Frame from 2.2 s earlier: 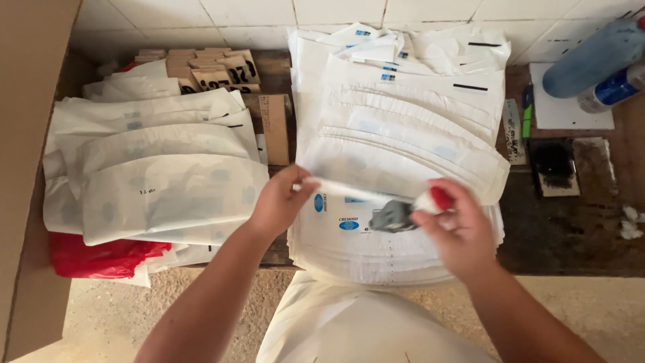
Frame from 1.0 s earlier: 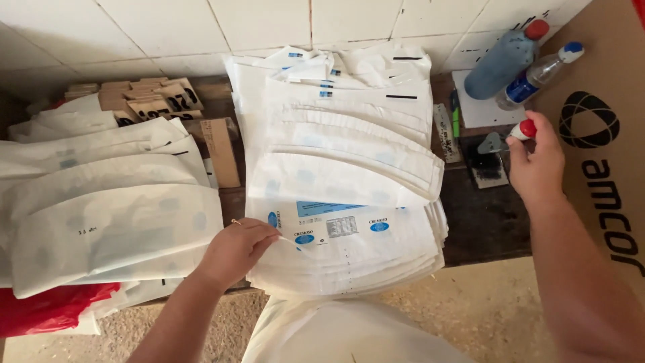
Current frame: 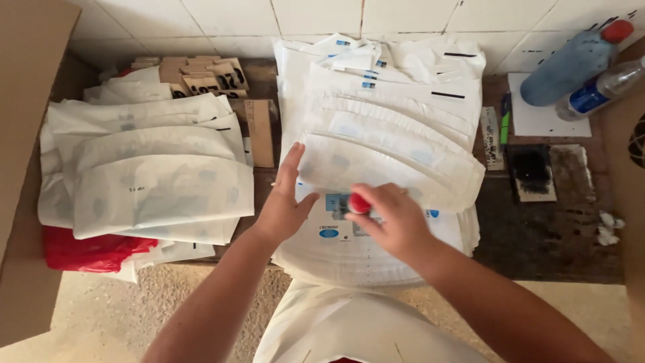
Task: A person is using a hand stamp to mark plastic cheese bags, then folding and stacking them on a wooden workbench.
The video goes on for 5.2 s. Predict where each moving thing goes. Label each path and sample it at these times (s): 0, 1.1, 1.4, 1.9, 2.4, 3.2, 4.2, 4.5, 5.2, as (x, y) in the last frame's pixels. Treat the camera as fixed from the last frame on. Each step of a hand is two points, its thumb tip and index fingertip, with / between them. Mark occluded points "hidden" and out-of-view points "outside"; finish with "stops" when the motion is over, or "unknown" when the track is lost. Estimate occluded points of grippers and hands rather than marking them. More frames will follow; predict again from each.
hand stamp with red and white handle: (353, 205) (416, 197) (400, 184) (381, 197) (340, 228) (568, 126) (503, 159) (347, 224) (415, 216)
white plastic cheese bag: (375, 173) (340, 168) (340, 168) (340, 168) hidden hidden hidden hidden hidden
white plastic cheese bag: (368, 230) (368, 230) (351, 219) (335, 208) (375, 187) (377, 176) hidden hidden hidden
white plastic cheese bag: hidden hidden hidden hidden hidden (369, 224) (372, 174) stops
white plastic cheese bag: hidden hidden hidden hidden hidden hidden (370, 232) (370, 232) (359, 223)
left hand: (316, 193)/(303, 145) (301, 245)/(313, 222) (300, 229)/(303, 223) (303, 201)/(300, 189) (321, 175)/(304, 145) (302, 239)/(306, 234) (316, 237)/(322, 208) (297, 269)/(303, 247) (303, 222)/(306, 219)
right hand: (352, 213)/(354, 187) (431, 198)/(442, 168) (410, 181)/(419, 153) (367, 201)/(371, 160) (338, 239)/(338, 212) (573, 133)/(603, 103) (512, 165)/(536, 138) (346, 231)/(344, 208) (426, 222)/(444, 183)

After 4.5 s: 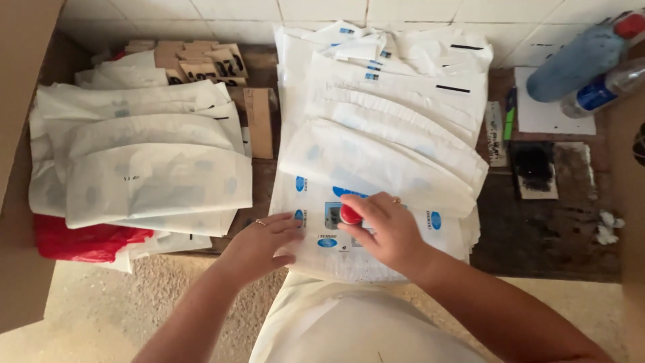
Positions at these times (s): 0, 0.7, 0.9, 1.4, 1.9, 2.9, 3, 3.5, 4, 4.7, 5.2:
hand stamp with red and white handle: (345, 215) (414, 208) (362, 226) (363, 196) (431, 209) (402, 184) (465, 160) (566, 148) (561, 138) (338, 225) (383, 201)
white plastic cheese bag: (368, 227) (357, 214) (375, 178) (368, 170) (368, 170) hidden hidden hidden hidden hidden hidden
white plastic cheese bag: hidden hidden (353, 232) (353, 232) (362, 233) (372, 174) (372, 174) (372, 174) (372, 174) hidden hidden
white plastic cheese bag: hidden hidden hidden hidden hidden (364, 234) (364, 234) (363, 235) (365, 231) (383, 168) (366, 164)
left hand: (293, 259)/(300, 238) (300, 213)/(304, 209) (295, 166)/(293, 160) (300, 272)/(306, 249) (306, 252)/(282, 246) (303, 270)/(306, 247) (302, 268)/(306, 251) (277, 254)/(291, 239) (290, 230)/(285, 229) (312, 221)/(299, 179) (292, 245)/(294, 243)
right hand: (344, 222)/(343, 198) (425, 214)/(444, 176) (363, 237)/(370, 206) (362, 201)/(373, 168) (444, 213)/(459, 179) (410, 186)/(432, 154) (473, 163)/(504, 132) (570, 153)/(587, 126) (568, 143)/(585, 114) (338, 234)/(335, 213) (391, 208)/(407, 167)

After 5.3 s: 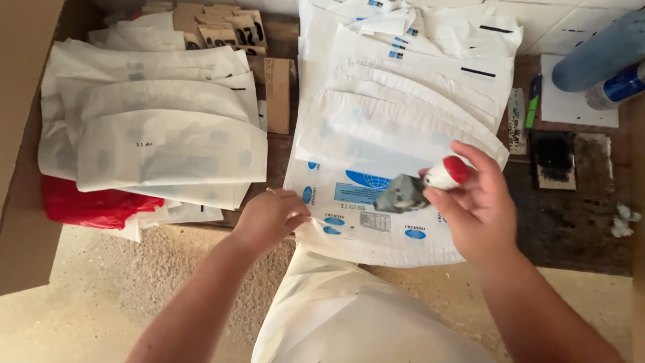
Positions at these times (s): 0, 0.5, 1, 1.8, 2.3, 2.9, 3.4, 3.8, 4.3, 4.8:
hand stamp with red and white handle: (419, 187) (380, 222) (365, 191) (595, 137) (586, 130) (386, 179) (367, 157) (413, 158) (440, 181) (425, 185)
white plastic cheese bag: (375, 212) (394, 170) (391, 159) (391, 159) (391, 159) hidden hidden hidden hidden hidden
white plastic cheese bag: hidden (376, 216) (376, 216) (380, 215) (394, 200) (408, 142) (404, 134) (404, 134) (404, 134) hidden
white plastic cheese bag: hidden hidden hidden hidden hidden (380, 187) (380, 187) (380, 187) (376, 179) (369, 171)
left hand: (305, 220)/(304, 218) (311, 167)/(305, 167) (311, 247)/(318, 222) (295, 227)/(298, 225) (303, 183)/(299, 184) (313, 95)/(312, 97) (311, 215)/(320, 192) (309, 217)/(318, 189) (318, 189)/(318, 186) (317, 161)/(318, 165)
right hand: (430, 194)/(453, 149) (382, 237)/(396, 205) (368, 194)/(377, 164) (599, 145)/(624, 117) (590, 133)/(619, 106) (387, 187)/(394, 157) (368, 160)/(378, 128) (426, 161)/(444, 124) (458, 186)/(477, 155) (442, 195)/(461, 160)

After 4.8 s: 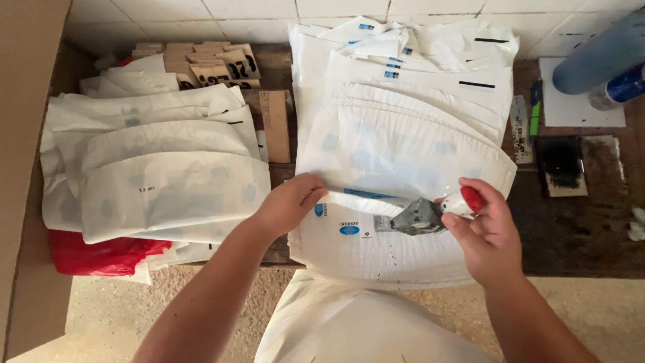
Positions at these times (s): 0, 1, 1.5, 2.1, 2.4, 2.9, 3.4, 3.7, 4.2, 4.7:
hand stamp with red and white handle: (435, 211) (563, 137) (589, 146) (596, 133) (376, 217) (405, 175) (363, 223) (381, 193) (602, 134) (593, 142)
white plastic cheese bag: (378, 204) (395, 171) (395, 171) hidden hidden hidden hidden hidden hidden hidden
white plastic cheese bag: hidden (388, 217) (389, 217) (398, 194) (405, 168) (391, 161) hidden hidden hidden hidden
white plastic cheese bag: hidden hidden hidden hidden hidden (387, 215) (401, 168) stops
left hand: (323, 190)/(323, 193) (313, 248)/(327, 227) (315, 224)/(317, 222) (326, 187)/(318, 192) (343, 161)/(320, 128) (320, 230)/(319, 224) (330, 168)/(312, 146) (321, 249)/(328, 228) (323, 228)/(325, 227) (330, 235)/(334, 232)
right hand: (454, 220)/(471, 183) (571, 147)/(607, 115) (599, 153)/(610, 124) (601, 139)/(644, 111) (381, 224)/(378, 202) (415, 179)/(429, 140) (364, 230)/(359, 207) (385, 196)/(393, 167) (608, 142)/(635, 110) (603, 150)/(612, 121)

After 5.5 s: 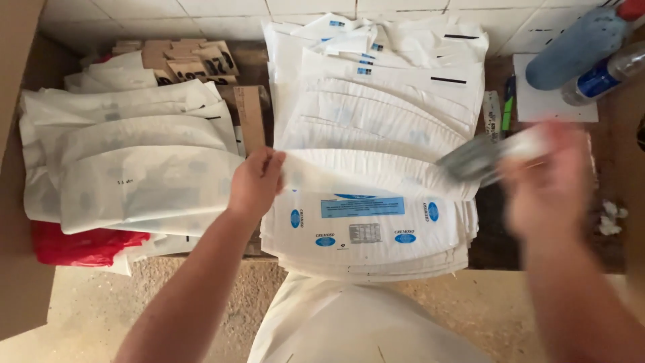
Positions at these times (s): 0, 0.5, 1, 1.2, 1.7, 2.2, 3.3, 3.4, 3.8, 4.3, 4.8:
hand stamp with red and white handle: (496, 154) (339, 205) (417, 200) (424, 210) (333, 211) (548, 128) (484, 168) (393, 211) (380, 190) (331, 168) (382, 146)
white plastic cheese bag: (368, 173) (362, 158) (362, 158) (362, 158) hidden hidden hidden hidden hidden hidden hidden
white plastic cheese bag: (363, 220) (363, 220) (359, 219) (358, 218) (368, 174) (368, 174) hidden hidden hidden hidden hidden
white plastic cheese bag: hidden hidden hidden hidden hidden (364, 226) (368, 183) (370, 179) (383, 158) (378, 141) (378, 141)
left hand: (282, 157)/(271, 168) (293, 260)/(299, 233) (295, 227)/(292, 226) (301, 221)/(282, 219) (310, 235)/(314, 215) (296, 245)/(298, 242) (287, 182)/(283, 186) (294, 169)/(289, 169) (303, 129)/(300, 132) (304, 189)/(307, 166) (294, 186)/(296, 185)
right hand: (518, 162)/(549, 115) (342, 210)/(340, 186) (432, 205)/(449, 167) (435, 220)/(454, 183) (341, 219)/(335, 195) (554, 136)/(581, 110) (504, 173)/(527, 135) (421, 211)/(431, 175) (384, 197)/(395, 164) (335, 171)/(333, 146) (392, 150)/(408, 117)

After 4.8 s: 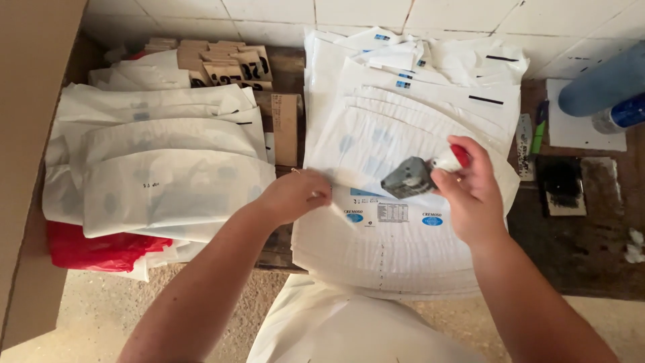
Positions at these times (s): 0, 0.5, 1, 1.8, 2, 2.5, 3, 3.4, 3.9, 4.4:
hand stamp with red and white handle: (425, 170) (380, 174) (361, 169) (601, 164) (592, 169) (604, 149) (359, 179) (430, 166) (565, 241) (554, 242)
white plastic cheese bag: (391, 209) (404, 158) (404, 155) (401, 166) (401, 166) hidden hidden hidden hidden hidden
white plastic cheese bag: hidden hidden hidden (375, 196) (374, 196) (388, 178) (384, 162) (375, 163) (375, 163) hidden
left hand: (325, 202)/(326, 200) (341, 136)/(337, 140) (344, 153)/(342, 131) (327, 189)/(327, 190) (330, 179)/(328, 182) (338, 153)/(332, 162) (340, 161)/(338, 142) (332, 219)/(347, 183) (346, 211)/(355, 203) (342, 196)/(338, 198)
right hand: (437, 175)/(454, 143) (385, 184)/(392, 154) (362, 173)/(363, 146) (613, 170)/(621, 145) (598, 176)/(606, 148) (606, 154)/(629, 124) (361, 183)/(359, 160) (440, 169)/(464, 137) (584, 238)/(596, 231) (573, 232)/(597, 216)

